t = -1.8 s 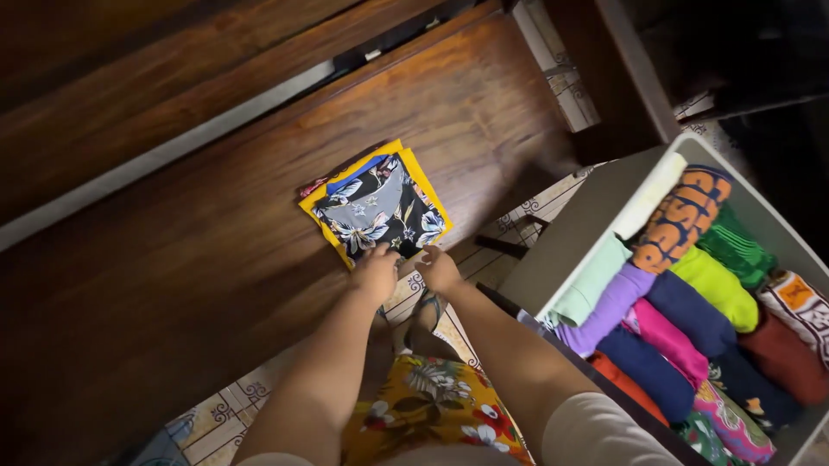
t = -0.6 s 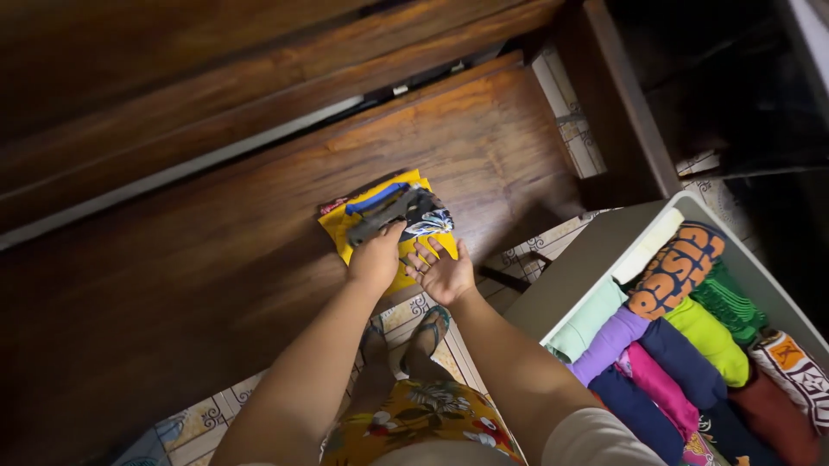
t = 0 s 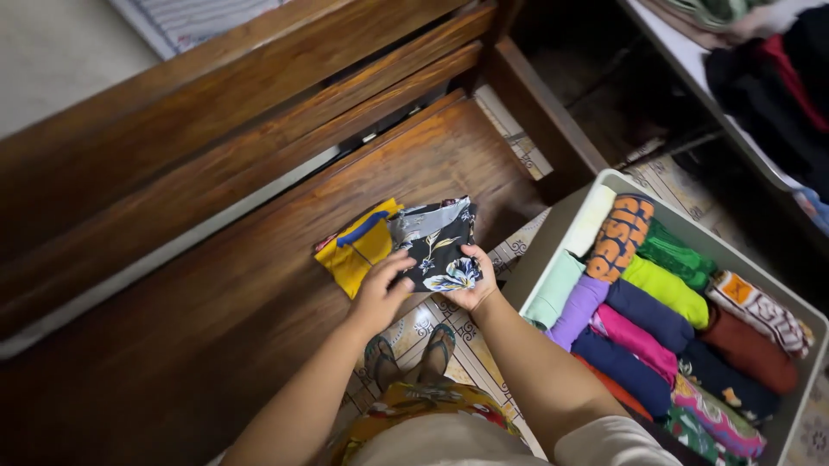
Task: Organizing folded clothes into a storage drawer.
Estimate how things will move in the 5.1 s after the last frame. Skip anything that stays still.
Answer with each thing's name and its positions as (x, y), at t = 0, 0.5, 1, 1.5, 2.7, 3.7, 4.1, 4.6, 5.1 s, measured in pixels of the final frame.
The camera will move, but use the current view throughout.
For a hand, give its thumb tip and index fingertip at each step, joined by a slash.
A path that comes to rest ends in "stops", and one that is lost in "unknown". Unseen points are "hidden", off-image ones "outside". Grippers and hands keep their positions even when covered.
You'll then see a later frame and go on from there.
black floral shirt: (437, 246) (493, 270) (608, 317) (615, 333) (612, 326) (618, 325) (627, 325) (596, 325) (618, 342)
left hand: (410, 282)/(411, 262) (429, 249)/(450, 261) (539, 292)/(557, 291) (590, 291)/(633, 305) (583, 302)/(613, 315) (578, 295)/(634, 314) (636, 338)/(634, 321) (610, 320)/(597, 301) (600, 307)/(581, 274)
right hand: (463, 247)/(434, 243) (542, 288)/(514, 275) (681, 350)/(645, 323) (661, 365)/(650, 364) (633, 348)/(635, 334) (644, 347)/(634, 331) (649, 339)/(651, 333) (618, 366)/(614, 351) (658, 384)/(656, 367)

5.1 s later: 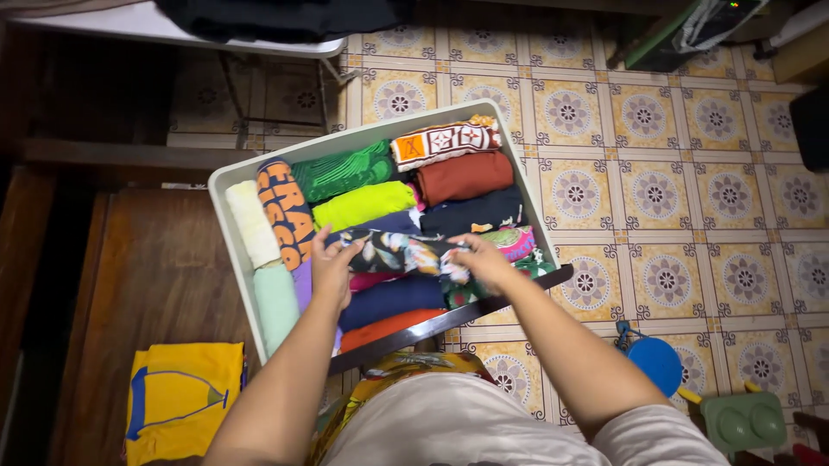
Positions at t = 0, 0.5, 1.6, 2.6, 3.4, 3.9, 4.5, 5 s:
black floral shirt: (399, 254) (442, 209) (443, 231) (442, 219) (454, 204) stops
yellow shirt with blue trim and black print: (184, 401) (184, 401) (184, 401) (184, 401) (184, 401) (184, 401) (184, 401) (20, 413)
left hand: (358, 243)/(333, 225) (406, 224)/(401, 209) (425, 226)/(415, 224) (451, 269)/(421, 224) (394, 276)/(383, 250) (247, 349)/(223, 335) (149, 422)/(132, 412) (169, 407)/(163, 385)
right hand: (451, 257)/(447, 243) (489, 204)/(482, 187) (476, 220)/(477, 219) (455, 219)/(479, 191) (402, 264)/(404, 229) (266, 357)/(238, 330) (171, 387)/(151, 376) (164, 381)/(163, 380)

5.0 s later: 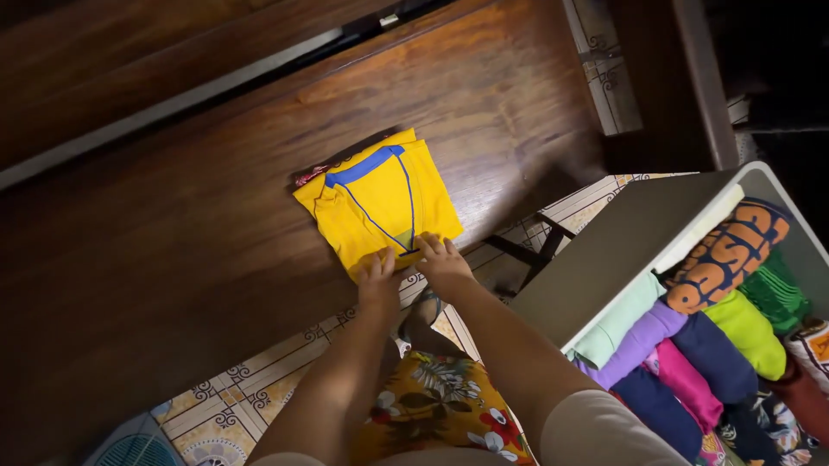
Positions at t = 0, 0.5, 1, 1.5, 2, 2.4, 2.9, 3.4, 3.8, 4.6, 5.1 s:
yellow shirt with blue trim and black print: (380, 206) (385, 212) (392, 237) (395, 262) (453, 284) (609, 353) (755, 436) (768, 464) (792, 459) outside outside
left hand: (398, 290)/(408, 267) (382, 271)/(386, 267) (385, 287)/(400, 282) (390, 269)/(418, 256) (428, 270)/(473, 256) (579, 333)/(642, 338) (710, 405)/(767, 425) (735, 426)/(783, 433) (751, 447)/(790, 447) outside/(779, 447) outside/(750, 443)
right hand: (429, 276)/(422, 270) (424, 260)/(406, 245) (418, 272)/(402, 263) (432, 292)/(423, 283) (475, 354)/(468, 337) (607, 398)/(624, 386) outside outside outside outside/(783, 451) outside/(766, 457)

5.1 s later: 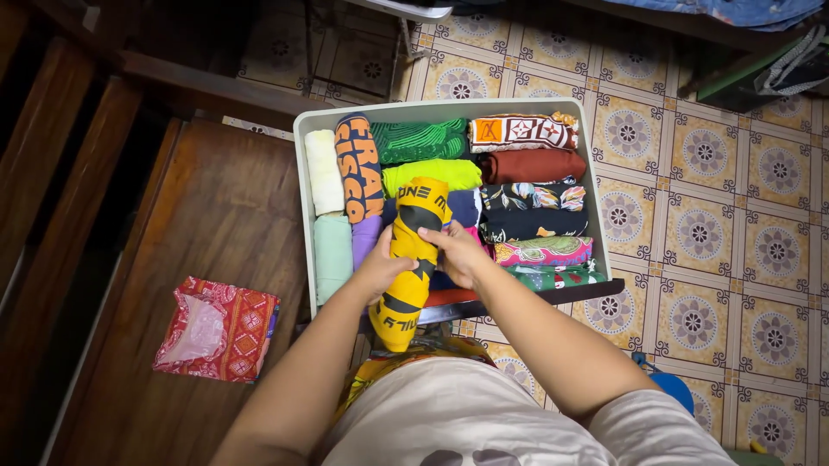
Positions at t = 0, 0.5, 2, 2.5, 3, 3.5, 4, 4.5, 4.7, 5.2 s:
yellow shirt with blue trim and black print: (411, 263) (402, 244) (301, 212) (302, 207) (291, 209) (277, 197) (275, 197) (284, 208) (283, 206) (276, 194)
left hand: (416, 263)/(408, 224) (406, 297)/(397, 266) (345, 286)/(339, 260) (347, 269)/(338, 248) (351, 300)/(349, 293) (351, 289)/(336, 261) (344, 293)/(334, 260) (355, 298)/(338, 271) (352, 295)/(339, 269) (335, 313)/(336, 280)
right hand: (422, 230)/(425, 223) (418, 207)/(427, 193) (326, 194)/(334, 174) (324, 194)/(326, 170) (308, 218)/(312, 175) (318, 256)/(296, 212) (325, 255)/(301, 208) (317, 238)/(307, 194) (318, 234)/(306, 191) (336, 217)/(331, 180)

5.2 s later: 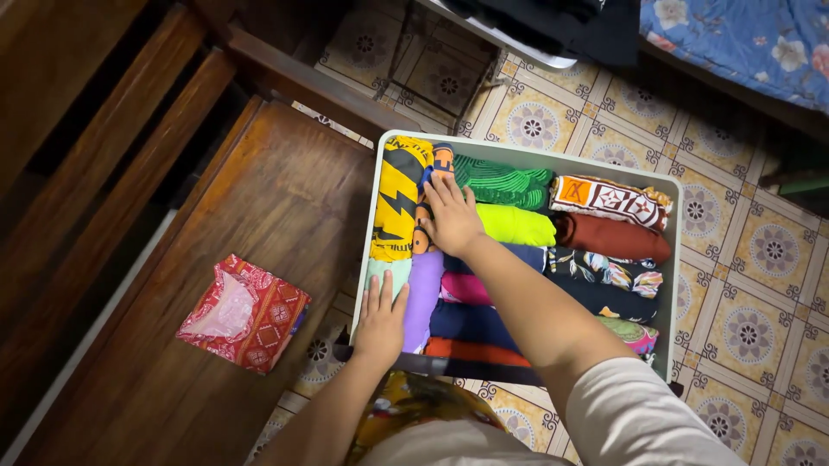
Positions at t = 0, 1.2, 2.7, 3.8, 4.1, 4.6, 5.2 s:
left hand: (396, 315)/(405, 283) (427, 313)/(417, 281) (476, 339)/(470, 288) (539, 298)/(534, 282) (517, 302)/(511, 275) (550, 340)/(531, 314) (522, 271)/(502, 249)
right hand: (423, 222)/(427, 183) (440, 276)/(433, 243) (502, 312)/(507, 279) (622, 283)/(631, 275) (620, 284)/(635, 273) (602, 297)/(615, 294) (615, 275)/(639, 248)

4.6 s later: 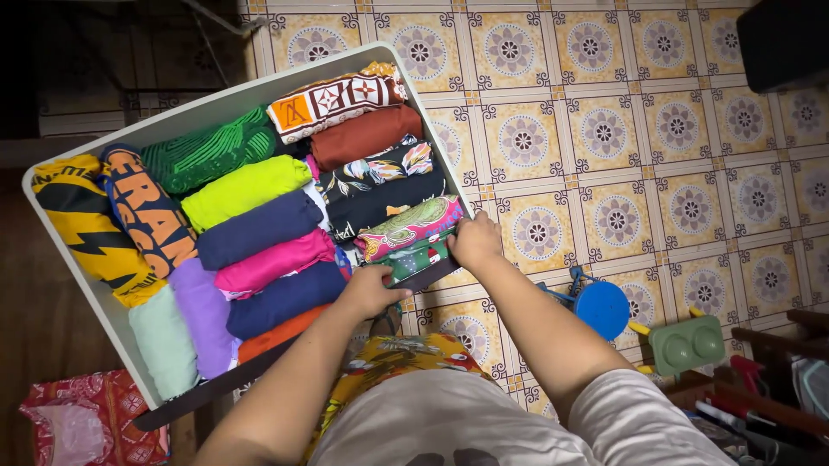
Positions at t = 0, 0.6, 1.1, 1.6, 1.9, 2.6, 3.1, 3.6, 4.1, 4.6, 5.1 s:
left hand: (409, 294)/(391, 276) (373, 237)/(349, 220) (376, 258)/(368, 237) (378, 270)/(358, 246) (362, 253)/(328, 231) (362, 242)/(327, 217) (367, 258)/(336, 228) (386, 330)/(367, 296) (366, 327)/(356, 302) (240, 353)/(231, 334) (40, 394)/(4, 371)
right hand: (449, 239)/(461, 233) (452, 215)/(465, 184) (447, 211)/(440, 191) (442, 218)/(434, 208) (423, 217)/(406, 198) (417, 217)/(419, 183) (407, 236)/(405, 202) (369, 310)/(343, 295) (359, 304)/(334, 287) (264, 339)/(230, 321) (59, 369)/(10, 355)

